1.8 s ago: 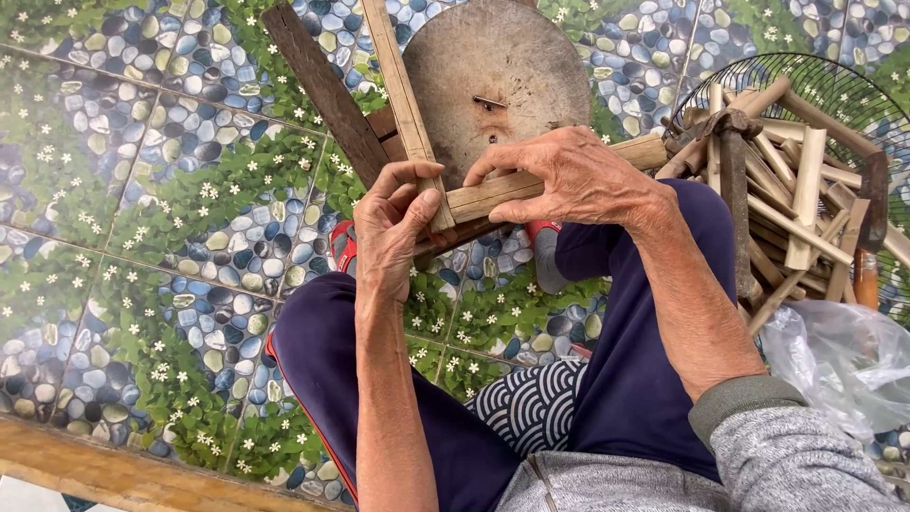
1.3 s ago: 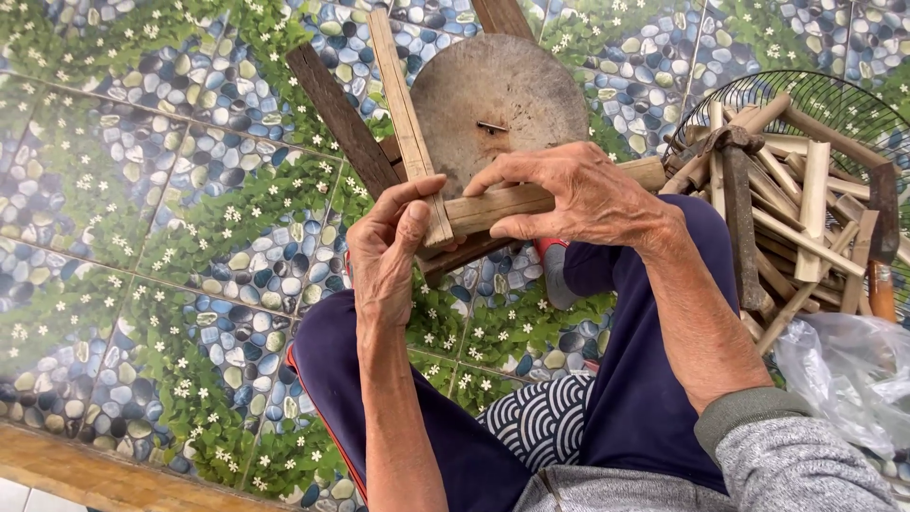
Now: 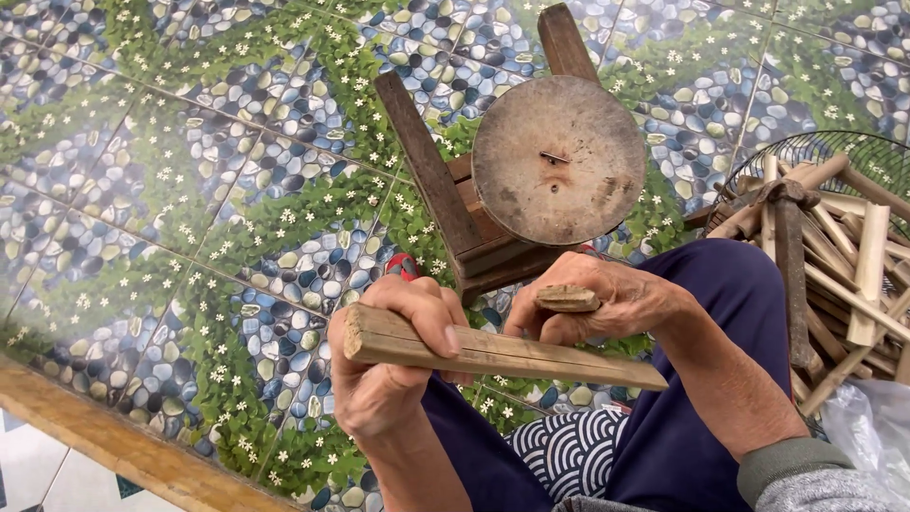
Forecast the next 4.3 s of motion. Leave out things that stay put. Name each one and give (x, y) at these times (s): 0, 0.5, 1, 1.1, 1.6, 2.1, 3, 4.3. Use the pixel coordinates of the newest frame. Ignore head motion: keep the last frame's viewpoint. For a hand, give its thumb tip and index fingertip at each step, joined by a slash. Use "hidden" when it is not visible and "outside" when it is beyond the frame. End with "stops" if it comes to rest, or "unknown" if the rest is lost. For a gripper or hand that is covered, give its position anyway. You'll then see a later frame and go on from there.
long wooden slat: (498, 354) (478, 280) (610, 141) (621, 130) (495, 128) (483, 142) (464, 139) (483, 136)
short wooden slat: (567, 300) (546, 281) (664, 179) (672, 176) (622, 206) (647, 230) (599, 216) (614, 205)
left hand: (409, 369)/(423, 359) (432, 271)/(456, 229) (557, 266)/(570, 233) (597, 294)/(585, 251) (501, 225)/(528, 210) (511, 221)/(521, 206) (493, 217)/(495, 203) (508, 223)/(474, 185)
right hand: (543, 340)/(505, 348) (513, 328)/(511, 323) (601, 180)/(598, 178) (610, 170)/(619, 173) (618, 239)/(581, 163) (564, 273)/(543, 225) (531, 246)/(523, 216) (549, 241)/(546, 213)

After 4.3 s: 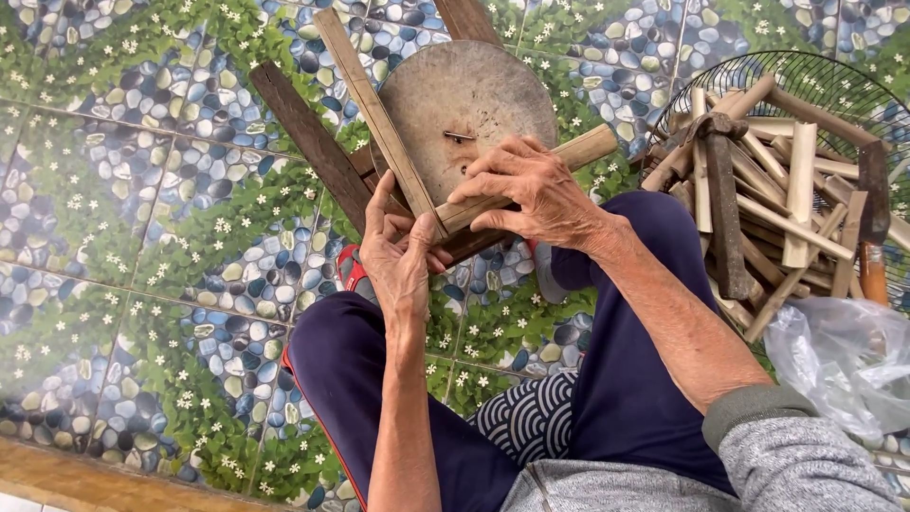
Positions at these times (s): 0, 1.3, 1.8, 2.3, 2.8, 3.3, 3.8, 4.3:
left hand: (424, 213)/(383, 177) (422, 202)/(386, 175) (420, 201)/(385, 176) (415, 204)/(388, 178) (418, 204)/(386, 176) (418, 207)/(388, 175) (430, 218)/(394, 184) (428, 222)/(397, 192)

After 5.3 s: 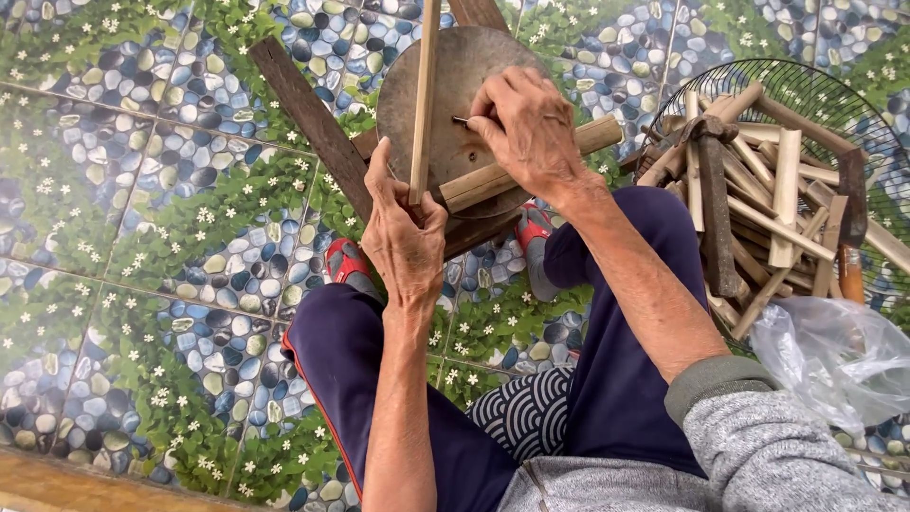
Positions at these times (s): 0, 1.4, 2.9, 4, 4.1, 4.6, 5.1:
long wooden slat: (425, 85) (435, 82) (433, 95) (460, 77) (459, 76) (468, 58) (450, 70)
claw hammer: (715, 199) (715, 199) (715, 199) (715, 199) (715, 198) (716, 194) (773, 174)
small metal nail: (464, 121) (405, 167) (400, 173) (412, 165) stops
left hand: (412, 204)/(383, 150) (410, 179)/(406, 174) (407, 173)/(403, 170) (416, 165)/(411, 172) stops
right hand: (472, 122)/(484, 116) (400, 152)/(405, 147) (402, 156)/(406, 162) (518, 148)/(515, 116) (649, 124)/(651, 98) (705, 202)/(723, 187) (745, 161)/(767, 142)

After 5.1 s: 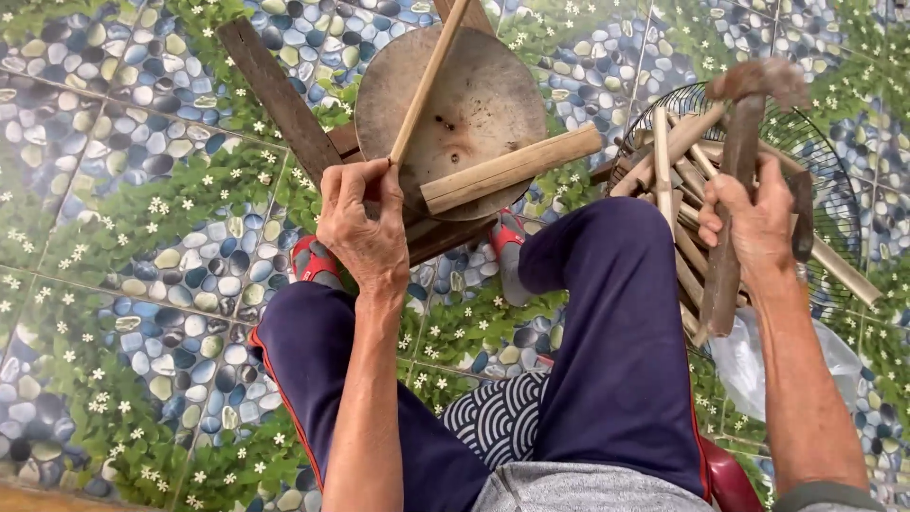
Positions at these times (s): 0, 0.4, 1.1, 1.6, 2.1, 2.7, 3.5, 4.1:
long wooden slat: (432, 71) (432, 68) (438, 36) (432, 51) (443, 38) (441, 39) (402, 145) (441, 55)
claw hammer: (735, 192) (551, 193) (498, 172) (502, 177) (507, 173) (501, 170) (507, 172) (492, 174)
right hand: (711, 178)/(730, 161) (538, 218)/(528, 188) (496, 196)/(497, 167) (490, 201)/(483, 152) (496, 197)/(495, 159) (492, 192)/(491, 161) (497, 194)/(496, 149) (486, 197)/(481, 153)

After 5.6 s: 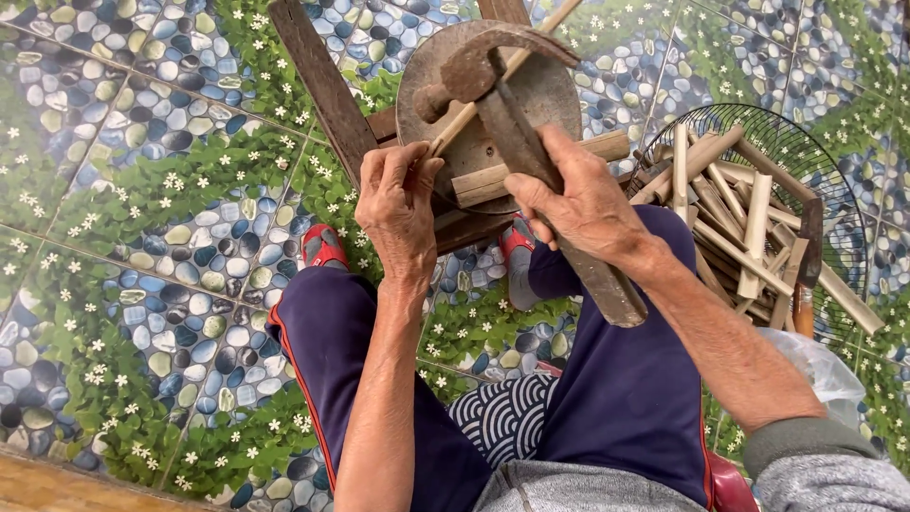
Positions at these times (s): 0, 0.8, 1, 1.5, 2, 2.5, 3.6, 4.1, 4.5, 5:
claw hammer: (540, 174) (505, 132) (507, 127) (507, 126) (507, 126) (506, 128) (557, 156) stops
left hand: (437, 154)/(424, 150) (425, 152)/(421, 146) (431, 158)/(421, 144) (421, 149)/(423, 134) stops
right hand: (508, 176)/(510, 169) (468, 110)/(455, 78) (467, 109)/(452, 65) (458, 113)/(451, 93) (458, 115)/(462, 105) (457, 116)/(468, 109) (525, 173)/(526, 138) (526, 175)/(530, 135) (532, 172)/(530, 143) (531, 170)/(530, 138)

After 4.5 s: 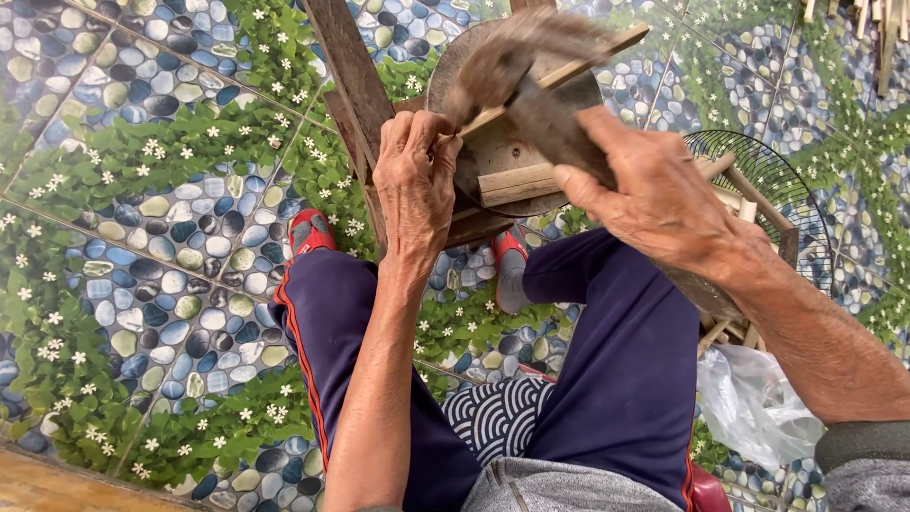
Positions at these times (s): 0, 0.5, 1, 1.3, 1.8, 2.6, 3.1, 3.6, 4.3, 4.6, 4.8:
long wooden slat: (555, 78) (553, 77) (555, 71) (556, 89) (570, 63) (480, 49) (598, 94) (441, 40) (370, 44) (353, 65) (340, 67)
short wooden slat: (543, 179) (543, 179) (543, 179) (543, 179) (543, 179) (680, 181) (728, 275) stops
claw hammer: (593, 164) (591, 166) (608, 162) (637, 173) (614, 185) (625, 203) (815, 290) (638, 160) (609, 185) (600, 180) (599, 179)
small metal nail: hidden hidden hidden hidden hidden hidden hidden (350, 114) (320, 133) (309, 138) (298, 136)
round metal anvil plate: (515, 118) (515, 118) (515, 118) (515, 118) (515, 118) (515, 118) (515, 118) (515, 116) (480, 121) (470, 121) (466, 121)
left hand: (451, 135)/(448, 141) (450, 137)/(445, 142) (450, 134)/(449, 136) (472, 132)/(468, 133) (456, 124)/(447, 120) (413, 120)/(397, 120) (476, 147)/(475, 145) (378, 131)/(364, 128) (344, 141)/(334, 143) (332, 145)/(321, 154) (324, 144)/(309, 142)
right hand: (564, 176)/(562, 147) (564, 174)/(563, 142) (571, 172)/(582, 139) (602, 168)/(611, 168) (575, 194)/(601, 154) (588, 207)/(595, 166) (781, 272)/(803, 254) (608, 143)/(612, 112) (584, 169)/(594, 133) (577, 168)/(589, 131) (574, 170)/(585, 134)

